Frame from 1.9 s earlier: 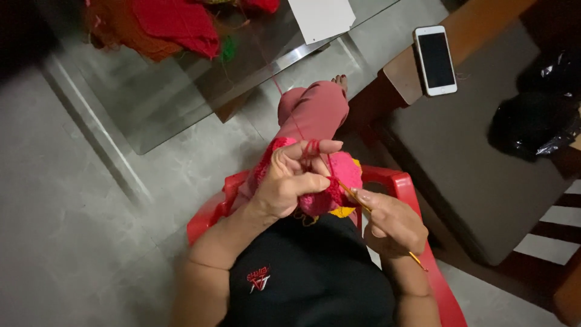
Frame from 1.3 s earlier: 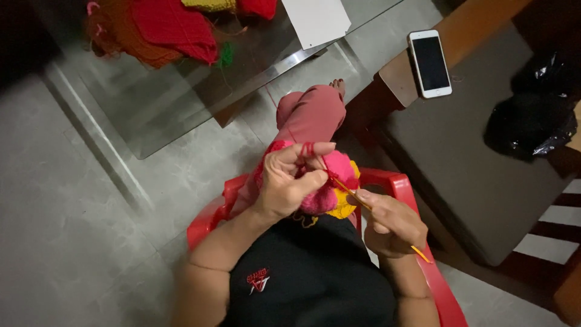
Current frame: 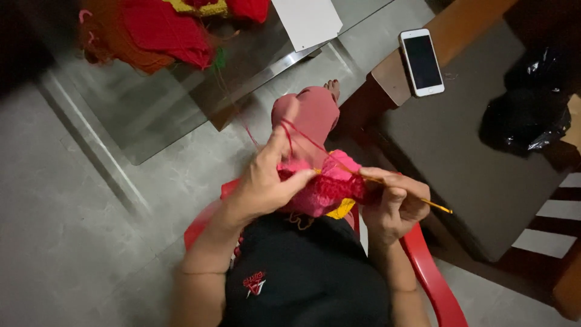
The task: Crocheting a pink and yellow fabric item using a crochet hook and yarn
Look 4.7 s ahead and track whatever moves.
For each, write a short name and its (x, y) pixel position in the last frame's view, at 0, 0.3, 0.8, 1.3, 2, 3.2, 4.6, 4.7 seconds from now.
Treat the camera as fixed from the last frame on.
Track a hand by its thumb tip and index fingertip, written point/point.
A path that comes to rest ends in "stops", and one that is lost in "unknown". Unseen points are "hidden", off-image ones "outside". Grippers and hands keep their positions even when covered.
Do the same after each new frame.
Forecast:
gold crochet hook: (399, 191) (390, 203) (388, 199) (382, 200) (386, 201) (351, 187) (364, 229) (366, 231)
red yarn strand: (289, 127) (267, 118) (304, 139) (314, 154) (296, 130) (300, 139) (306, 142) (304, 144)
left hand: (317, 175)/(297, 111) (305, 149)/(274, 87) (333, 173)/(318, 156) (337, 210)/(341, 153) (327, 209)/(314, 111) (333, 184)/(322, 139) (320, 189)/(328, 137) (317, 190)/(327, 142)
right hand: (401, 192)/(385, 181) (401, 208)/(382, 197) (408, 200)/(389, 194) (394, 204)/(378, 196) (404, 203)/(386, 194) (360, 210)/(350, 191) (353, 239)/(352, 224) (357, 244)/(352, 227)

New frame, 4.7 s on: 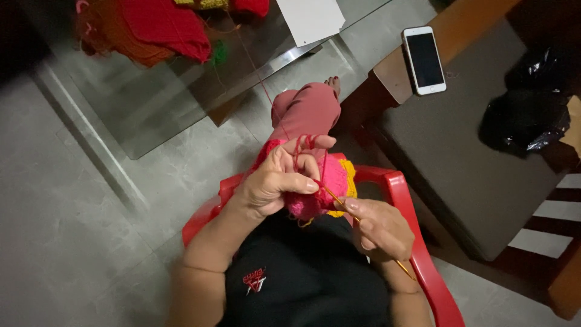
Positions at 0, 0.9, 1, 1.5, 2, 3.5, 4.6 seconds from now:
gold crochet hook: (368, 231) (373, 182) (363, 184) (363, 191) (386, 198) (345, 184) (354, 216)
left hand: (319, 189)/(330, 140) (343, 180)/(331, 132) (339, 176)/(329, 140) (332, 177)/(328, 137) (322, 175)/(312, 155) (337, 181)/(316, 130) (322, 175)/(324, 137)
right hand: (359, 244)/(354, 226) (382, 195)/(369, 180) (371, 212)/(351, 184) (356, 204)/(351, 187) (397, 206)/(381, 195) (334, 189)/(335, 185) (336, 222)/(339, 212)

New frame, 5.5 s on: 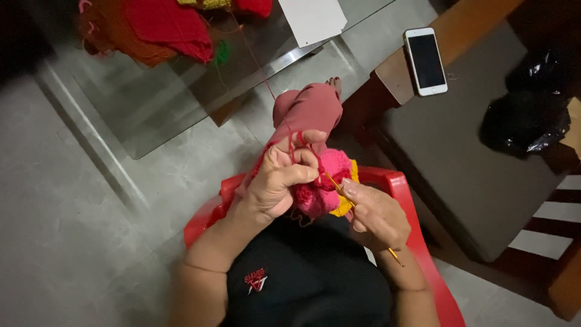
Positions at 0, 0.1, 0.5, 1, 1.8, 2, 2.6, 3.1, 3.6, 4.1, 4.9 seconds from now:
gold crochet hook: (363, 218) (365, 218) (380, 203) (384, 168) (365, 183) (372, 175) (384, 168) (384, 181) (355, 184) (395, 187) (355, 181)
red yarn strand: (299, 138) (297, 138) (296, 135) (320, 140) (311, 139) (321, 147) (324, 147) (321, 147) (321, 141) (312, 148) (306, 129)
left hand: (315, 174)/(318, 134) (315, 175)/(319, 135) (320, 170)/(317, 130) (346, 196)/(339, 128) (345, 181)/(334, 130) (351, 190)/(346, 129) (338, 184)/(343, 139) (334, 177)/(342, 140) (349, 188)/(342, 133) (336, 179)/(335, 158) (345, 192)/(318, 114)
right hand: (347, 230)/(348, 210) (347, 227)/(348, 209) (387, 212)/(375, 197) (399, 173)/(381, 166) (351, 183)/(350, 175) (366, 194)/(369, 180) (398, 165)/(382, 163) (387, 180)/(377, 177) (338, 187)/(346, 186) (409, 191)/(387, 186) (365, 194)/(352, 180)

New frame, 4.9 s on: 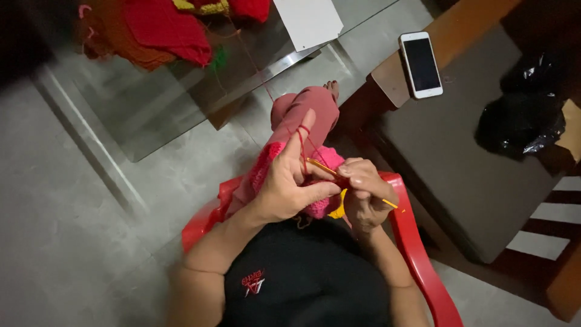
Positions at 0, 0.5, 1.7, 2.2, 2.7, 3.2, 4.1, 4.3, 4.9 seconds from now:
gold crochet hook: (351, 183) (353, 183) (362, 188) (377, 206) (382, 209) (395, 208) (355, 187) (354, 187) (359, 181)
red yarn strand: (302, 132) (306, 133) (314, 142) (310, 144) (305, 150) (295, 142) (320, 155) stops
left hand: (341, 194)/(314, 117) (341, 195)/(316, 122) (342, 186)/(332, 126) (329, 188)/(333, 138) (310, 180)/(327, 152) (300, 169)/(318, 135) (326, 174)/(335, 145) (329, 178)/(340, 150) (331, 184)/(342, 159)
right hand: (361, 195)/(348, 181) (363, 197)/(351, 183) (359, 204)/(353, 189) (380, 217)/(367, 200) (384, 215)/(373, 201) (400, 220)/(385, 203) (335, 176)/(333, 163) (336, 175)/(334, 167) (352, 170)/(345, 168)

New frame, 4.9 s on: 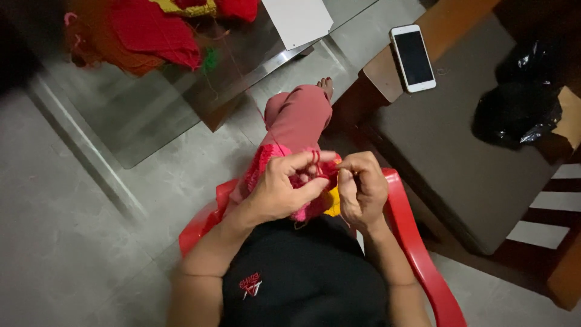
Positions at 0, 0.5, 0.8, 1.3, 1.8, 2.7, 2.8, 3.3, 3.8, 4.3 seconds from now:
gold crochet hook: (352, 179) (412, 182) (380, 178) (380, 179) (375, 177) (370, 178) (358, 176) (345, 161) (363, 168) (367, 170)
red yarn strand: (316, 157) (305, 152) (303, 149) (303, 149) (304, 146) (306, 156) (307, 154) (294, 131) (289, 146) (317, 164)
left hand: (325, 183)/(334, 158) (329, 169)/(329, 151) (325, 164)/(324, 155) (320, 162)/(320, 155) (320, 158)/(323, 153) (327, 175)/(330, 153) (332, 182)/(332, 156) (330, 188)/(293, 112) (298, 147)/(297, 159) (323, 171)/(315, 177)
right hand: (345, 168)/(338, 166) (441, 194)/(400, 183) (410, 188)/(382, 179) (411, 188)/(384, 181) (403, 187)/(377, 178) (400, 187)/(376, 180) (373, 183)/(356, 173) (357, 173)/(350, 163) (384, 173)/(366, 167) (393, 181)/(372, 171)

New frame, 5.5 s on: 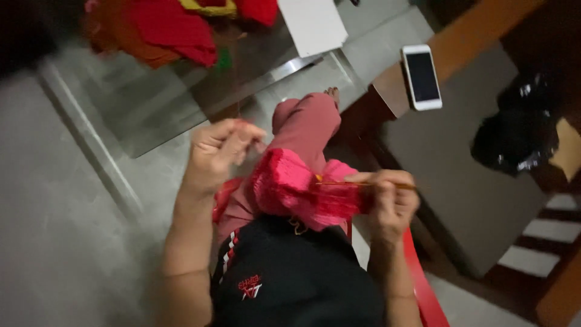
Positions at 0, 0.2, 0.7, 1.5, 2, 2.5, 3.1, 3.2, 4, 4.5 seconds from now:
gold crochet hook: (372, 183) (399, 177) (348, 196) (366, 182) (382, 132) (388, 130) (392, 144) (389, 151) (399, 155) (415, 174)
pink, red and yellow crochet piece: (313, 191) (313, 191) (302, 197) (309, 190) (306, 178) (325, 177) (339, 177) (344, 176) (343, 179) (344, 185)
red yarn strand: (241, 125) (199, 114) (291, 208) (286, 194) (292, 175) (326, 148) (339, 152) (338, 126) (332, 110) (362, 103)
left hand: (250, 131)/(262, 138) (185, 107)/(192, 108) (337, 120)/(346, 88) (340, 124)/(342, 124) (320, 130)/(319, 127) (326, 149)/(333, 158) (329, 166)/(332, 180) (344, 167)/(338, 110) (366, 162)/(333, 88) (408, 210)/(382, 68)
right hand: (387, 181)/(374, 187) (411, 172)/(395, 175) (354, 193)/(343, 196) (381, 177)/(368, 179) (391, 120)/(382, 129) (412, 123)/(394, 126) (404, 143)/(391, 139) (398, 149)/(373, 144) (411, 160)/(392, 144) (403, 187)/(440, 201)

